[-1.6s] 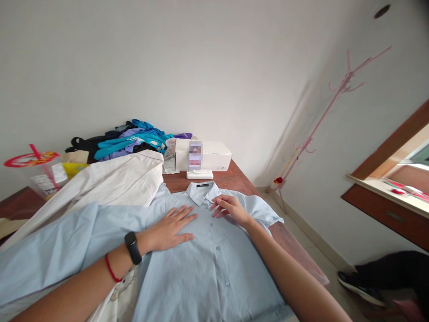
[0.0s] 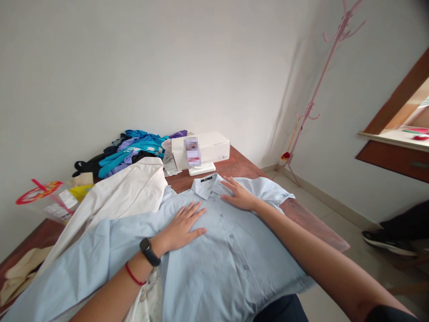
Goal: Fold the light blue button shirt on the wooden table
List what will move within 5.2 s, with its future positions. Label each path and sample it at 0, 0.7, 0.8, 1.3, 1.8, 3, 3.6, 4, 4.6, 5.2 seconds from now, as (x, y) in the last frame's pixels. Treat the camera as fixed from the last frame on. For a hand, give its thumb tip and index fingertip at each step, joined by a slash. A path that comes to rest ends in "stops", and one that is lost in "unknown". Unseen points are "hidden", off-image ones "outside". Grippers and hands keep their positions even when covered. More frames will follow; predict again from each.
right hand: (222, 196)/(220, 182) (222, 196)/(217, 185) (220, 203)/(215, 191) (226, 193)/(226, 182) (208, 232)/(199, 212) (213, 205)/(210, 203) (217, 203)/(213, 201) (216, 205)/(213, 202) (216, 208)/(212, 197) (214, 210)/(212, 194)

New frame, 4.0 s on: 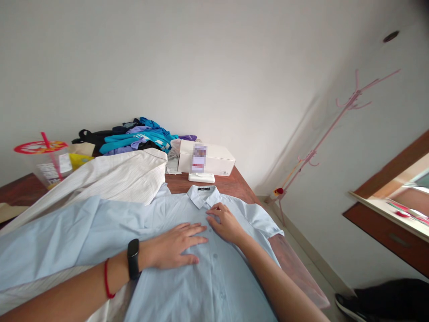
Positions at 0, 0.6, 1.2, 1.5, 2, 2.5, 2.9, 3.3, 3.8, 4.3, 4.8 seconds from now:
left hand: (200, 264)/(210, 241) (196, 245)/(202, 226) (195, 239)/(197, 220) unknown
right hand: (209, 217)/(205, 213) (208, 220)/(206, 208) (205, 222)/(207, 205) (201, 226)/(203, 205) (212, 213)/(213, 200) (220, 207)/(222, 197) (196, 246)/(191, 217) (199, 238)/(193, 217) (209, 226)/(202, 213) (268, 218)/(265, 218) (287, 242)/(282, 236)

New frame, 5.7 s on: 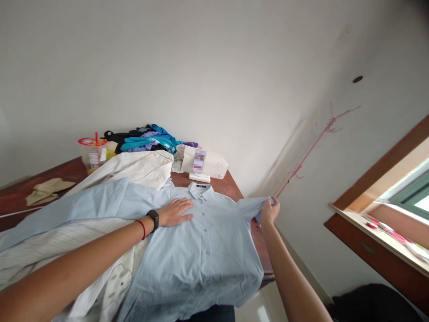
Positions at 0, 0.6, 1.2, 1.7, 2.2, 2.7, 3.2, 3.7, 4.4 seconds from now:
left hand: (193, 214)/(195, 205) (171, 180)/(179, 186) (172, 209)/(186, 195) (175, 231)/(180, 223) (177, 187)/(176, 188) (176, 182)/(174, 180) (178, 185)/(180, 175) (174, 185)/(172, 182) (177, 183)/(173, 175)

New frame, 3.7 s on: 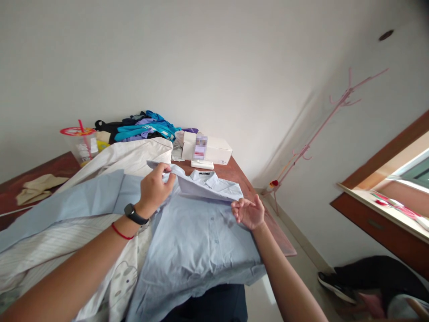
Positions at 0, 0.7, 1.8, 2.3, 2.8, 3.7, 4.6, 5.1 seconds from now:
left hand: (173, 175)/(171, 172) (176, 173)/(172, 164) (157, 169)/(160, 169) (168, 174)/(167, 169) (165, 168)/(159, 165) (167, 186)/(171, 183) (170, 190)/(173, 185) (168, 172)/(173, 172)
right hand: (254, 194)/(237, 208) (217, 219)/(211, 205) (223, 203)/(226, 194) (226, 203)/(227, 192) unknown

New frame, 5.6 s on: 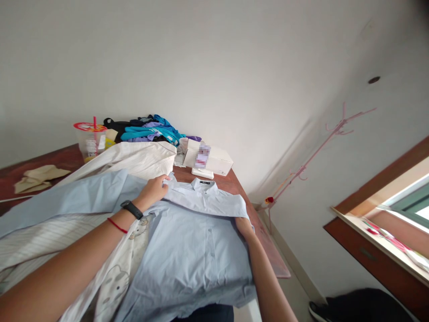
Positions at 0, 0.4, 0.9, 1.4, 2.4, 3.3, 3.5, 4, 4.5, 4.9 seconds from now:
left hand: (167, 186)/(172, 181) (159, 173)/(163, 170) (157, 171)/(156, 165) (167, 172)/(170, 165) (186, 208)/(182, 196) (186, 208)/(180, 194) (186, 208)/(180, 194) (187, 205)/(183, 193) (198, 210)/(200, 205) (197, 210)/(200, 207)
right hand: (233, 209)/(235, 201) (225, 214)/(227, 203) (225, 213)/(229, 204) (224, 216)/(227, 205) (220, 221)/(220, 215) (224, 200)/(227, 194) (225, 200)/(227, 195) (236, 196)/(233, 194) (245, 194)/(240, 194) (241, 196)/(239, 199)

